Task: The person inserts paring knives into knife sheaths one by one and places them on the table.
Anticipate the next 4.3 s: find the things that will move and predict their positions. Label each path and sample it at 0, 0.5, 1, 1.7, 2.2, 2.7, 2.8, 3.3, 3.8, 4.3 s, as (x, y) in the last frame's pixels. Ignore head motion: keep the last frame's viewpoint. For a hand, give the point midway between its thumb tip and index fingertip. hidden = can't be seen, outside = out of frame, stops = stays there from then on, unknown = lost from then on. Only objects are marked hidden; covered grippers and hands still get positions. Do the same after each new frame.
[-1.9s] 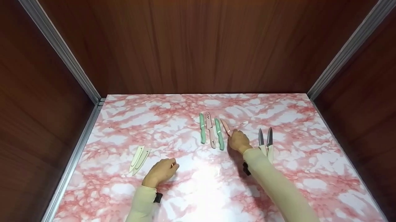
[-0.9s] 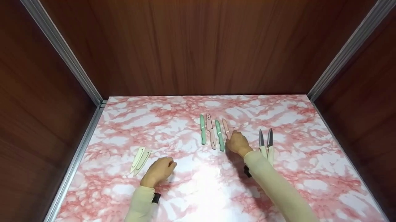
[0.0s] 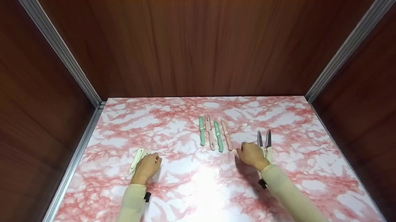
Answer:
larger cream-handled paring knife: (269, 147) (269, 147) (269, 147) (269, 147) (270, 148) (270, 148) (270, 148) (271, 148) (274, 146) (260, 142)
larger cream knife sheath: (136, 160) (136, 160) (136, 160) (136, 156) (141, 152) (155, 153) (159, 153) (165, 154) (167, 156) (173, 156)
left hand: (163, 158) (150, 154) (143, 150) (139, 154) (145, 148) (161, 150) (164, 150) (171, 153) (173, 156) (181, 156)
right hand: (243, 148) (249, 152) (253, 152) (264, 150) (271, 153) (274, 153) (274, 153) (275, 153) (281, 151) (266, 144)

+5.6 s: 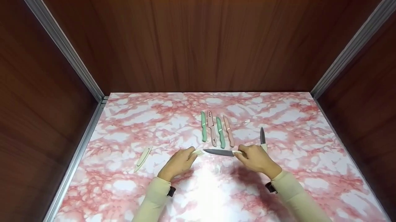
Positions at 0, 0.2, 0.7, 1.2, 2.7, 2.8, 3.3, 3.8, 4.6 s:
larger cream knife sheath: (194, 154) (194, 153) (194, 154) (193, 154) (196, 159) (197, 159) (197, 161) stops
left hand: (198, 155) (197, 155) (197, 155) (197, 156) (200, 159) (200, 159) stops

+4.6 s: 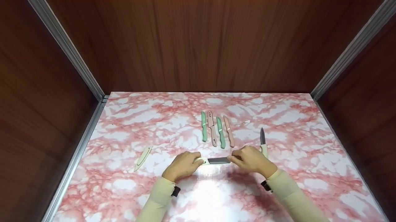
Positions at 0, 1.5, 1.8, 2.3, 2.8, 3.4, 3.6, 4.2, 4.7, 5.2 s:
larger cream-handled paring knife: (230, 160) (226, 160) (226, 160) (225, 159) (224, 159) (222, 159) stops
right hand: (235, 158) (231, 158) (231, 158) (229, 157) (228, 157) (227, 157) stops

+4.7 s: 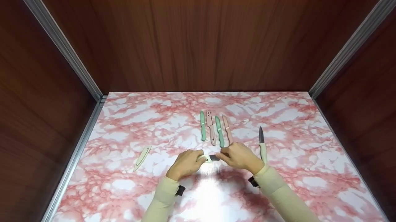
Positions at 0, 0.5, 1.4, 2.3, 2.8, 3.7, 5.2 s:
larger cream-handled paring knife: (219, 157) (219, 157) (218, 157) (216, 156) (216, 155) (223, 156) (243, 132)
larger cream knife sheath: (202, 159) (203, 158) (205, 158) (206, 157) (207, 157) (209, 158) (235, 125)
left hand: (206, 158) (207, 157) (209, 157) (210, 156) (211, 156) (201, 158) (175, 163)
right hand: (224, 155) (223, 155) (222, 155) (221, 153) (221, 153) (227, 154) (249, 133)

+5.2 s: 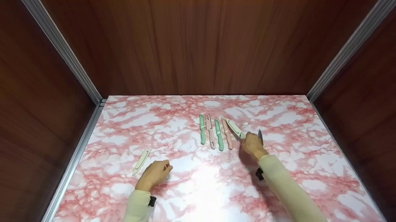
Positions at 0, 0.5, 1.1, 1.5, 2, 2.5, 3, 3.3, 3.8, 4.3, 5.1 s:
smaller cream-handled paring knife: (261, 141) (261, 141) (261, 141) (261, 141) (261, 141) (261, 141) (261, 146) stops
smaller cream knife sheath: (142, 162) (142, 162) (142, 162) (142, 162) (142, 162) (142, 162) (145, 155) (145, 156) (149, 155) (157, 153) (165, 155)
left hand: (174, 166) (174, 168) (173, 168) (169, 164) (160, 158) (149, 151) (147, 153) (147, 153) (152, 151) (162, 151) (171, 154)
right hand: (248, 137) (247, 135) (242, 135) (243, 135) (245, 142) (256, 147) (261, 150) (263, 149) (266, 150) stops

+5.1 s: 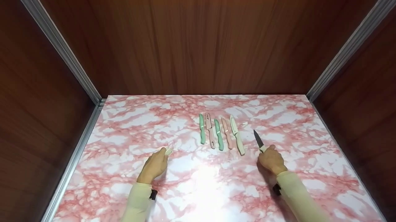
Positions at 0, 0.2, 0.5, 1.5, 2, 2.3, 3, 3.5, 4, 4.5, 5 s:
smaller cream-handled paring knife: (263, 149) (264, 148) (260, 147) (238, 150) (233, 152) stops
smaller cream knife sheath: (165, 155) (169, 155) (175, 155) (190, 155) (194, 155) stops
left hand: (170, 154) (174, 155) (179, 156) (194, 156) (198, 157) stops
right hand: (268, 151) (269, 150) (265, 148) (244, 151) (239, 153) stops

